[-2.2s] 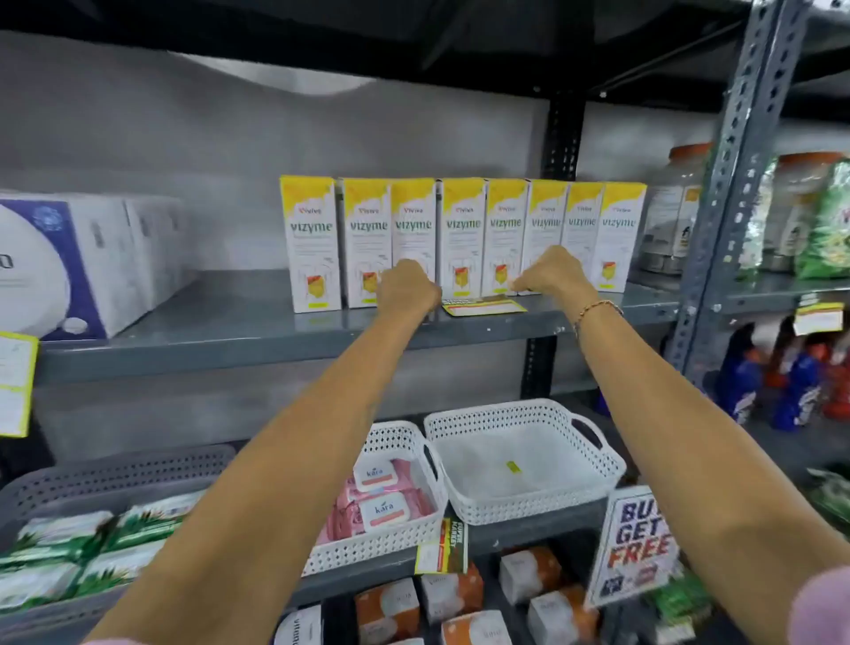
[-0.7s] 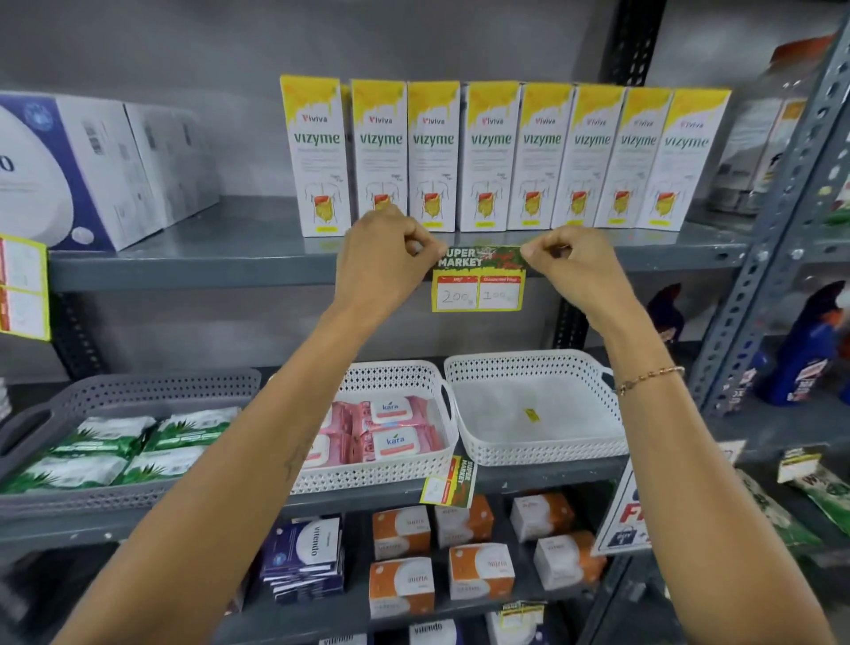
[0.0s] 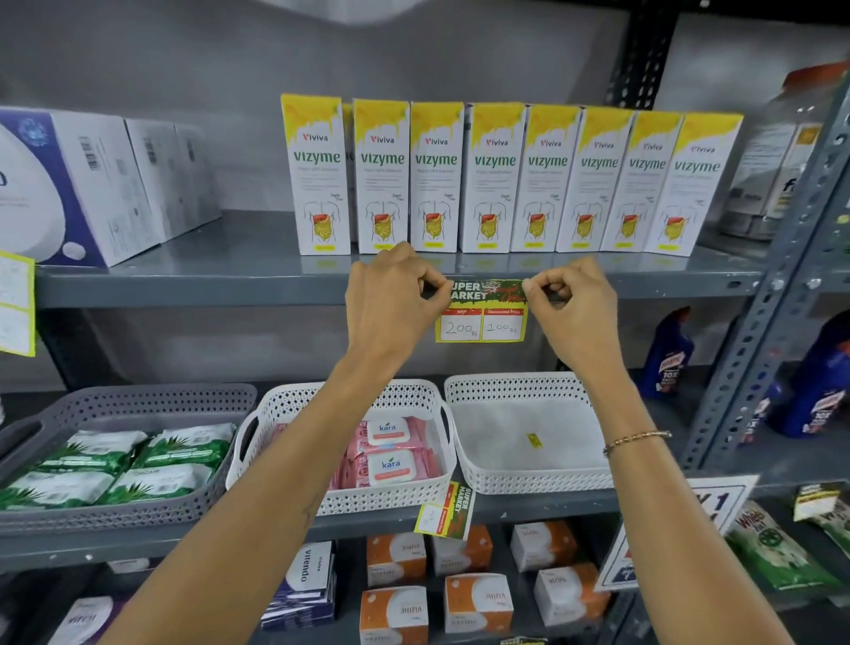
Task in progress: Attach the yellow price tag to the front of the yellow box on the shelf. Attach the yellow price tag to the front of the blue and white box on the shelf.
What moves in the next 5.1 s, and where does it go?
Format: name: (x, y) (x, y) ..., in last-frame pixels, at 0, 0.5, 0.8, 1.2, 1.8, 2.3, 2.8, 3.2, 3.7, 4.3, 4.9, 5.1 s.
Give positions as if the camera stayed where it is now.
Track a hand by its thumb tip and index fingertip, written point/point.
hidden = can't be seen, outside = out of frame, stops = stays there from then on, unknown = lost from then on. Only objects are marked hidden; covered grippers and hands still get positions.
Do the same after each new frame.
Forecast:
yellow supermarket price tag: (15, 303) (15, 303) (15, 303) (15, 303) (15, 303) (15, 303) outside outside outside outside outside outside
left hand: (446, 281)/(445, 287) (448, 282)/(443, 291) (457, 281)/(447, 270) (491, 275)/(458, 256) (434, 280)/(438, 262) (222, 260)/(222, 271) outside outside outside outside outside outside
right hand: (529, 281)/(530, 285) (533, 276)/(533, 283) (521, 275)/(550, 260) (488, 274)/(551, 260) (536, 276)/(562, 279) (230, 280)/(248, 284) outside outside outside outside outside outside/(17, 269)

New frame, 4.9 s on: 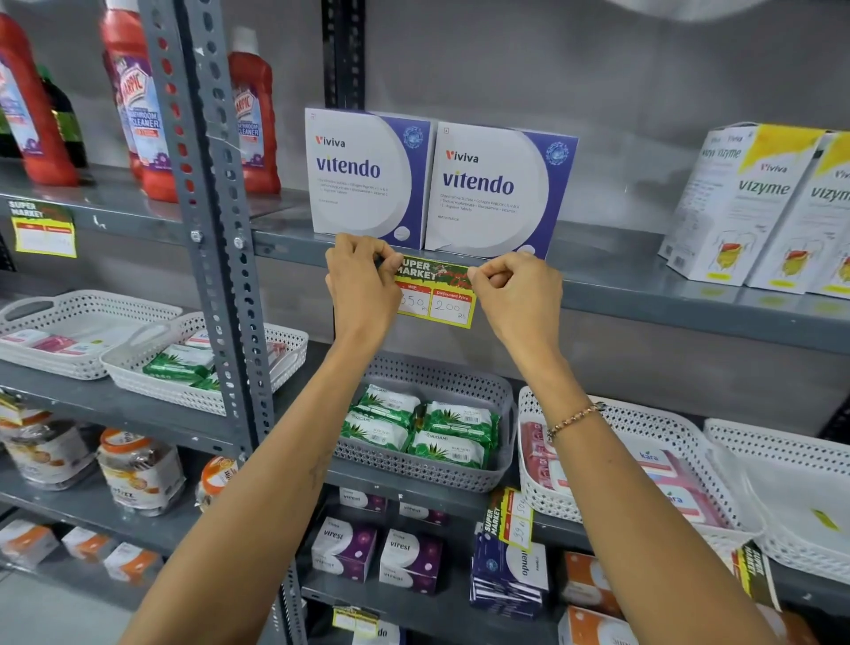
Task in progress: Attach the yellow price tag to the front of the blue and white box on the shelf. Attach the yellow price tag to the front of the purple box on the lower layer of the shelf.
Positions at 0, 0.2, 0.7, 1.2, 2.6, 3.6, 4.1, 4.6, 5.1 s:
yellow supermarket price tag: (434, 291) (435, 291) (431, 290) (447, 322) stops
yellow supermarket price tag: (510, 519) (510, 519) (510, 519) (510, 519) (436, 530) (418, 510) stops
left hand: (390, 256)/(394, 260) (394, 258)/(385, 250) (420, 261)/(385, 240) (451, 420)/(439, 429) (412, 510)/(406, 509) (397, 492)/(394, 494) (408, 495)/(387, 489) (388, 493)/(380, 488) (544, 519)/(531, 525)
right hand: (475, 268)/(475, 282) (476, 267)/(500, 263) (450, 262)/(493, 250) (504, 432)/(518, 435) (461, 512)/(464, 516) (443, 505)/(449, 517) (432, 503)/(458, 504) (453, 503)/(462, 511) (578, 529)/(591, 545)

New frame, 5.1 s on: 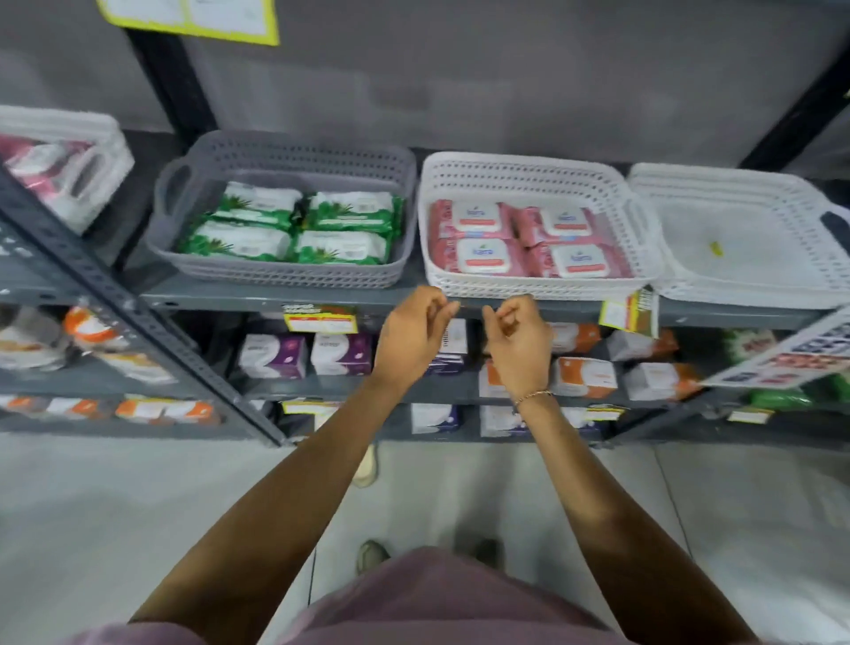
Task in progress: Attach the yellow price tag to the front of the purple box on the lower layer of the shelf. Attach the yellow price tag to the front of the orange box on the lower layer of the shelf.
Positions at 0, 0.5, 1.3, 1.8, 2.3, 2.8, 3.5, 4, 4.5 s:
yellow supermarket price tag: (630, 313) (634, 309) (582, 364) (548, 340) (553, 329) stops
left hand: (451, 304)/(438, 312) (595, 319)/(582, 324) (574, 331)/(573, 330) (530, 322)/(525, 326) (537, 317)/(527, 330) (528, 312)/(520, 318) (558, 311)/(522, 307) (527, 303)/(516, 312) (532, 310)/(518, 315)
right hand: (488, 307)/(500, 319) (664, 314)/(646, 332) (627, 356)/(622, 361) (584, 326)/(584, 328) (589, 321)/(590, 325) (587, 319)/(588, 325) (566, 311)/(591, 315) (591, 310)/(610, 316) (579, 312)/(606, 318)

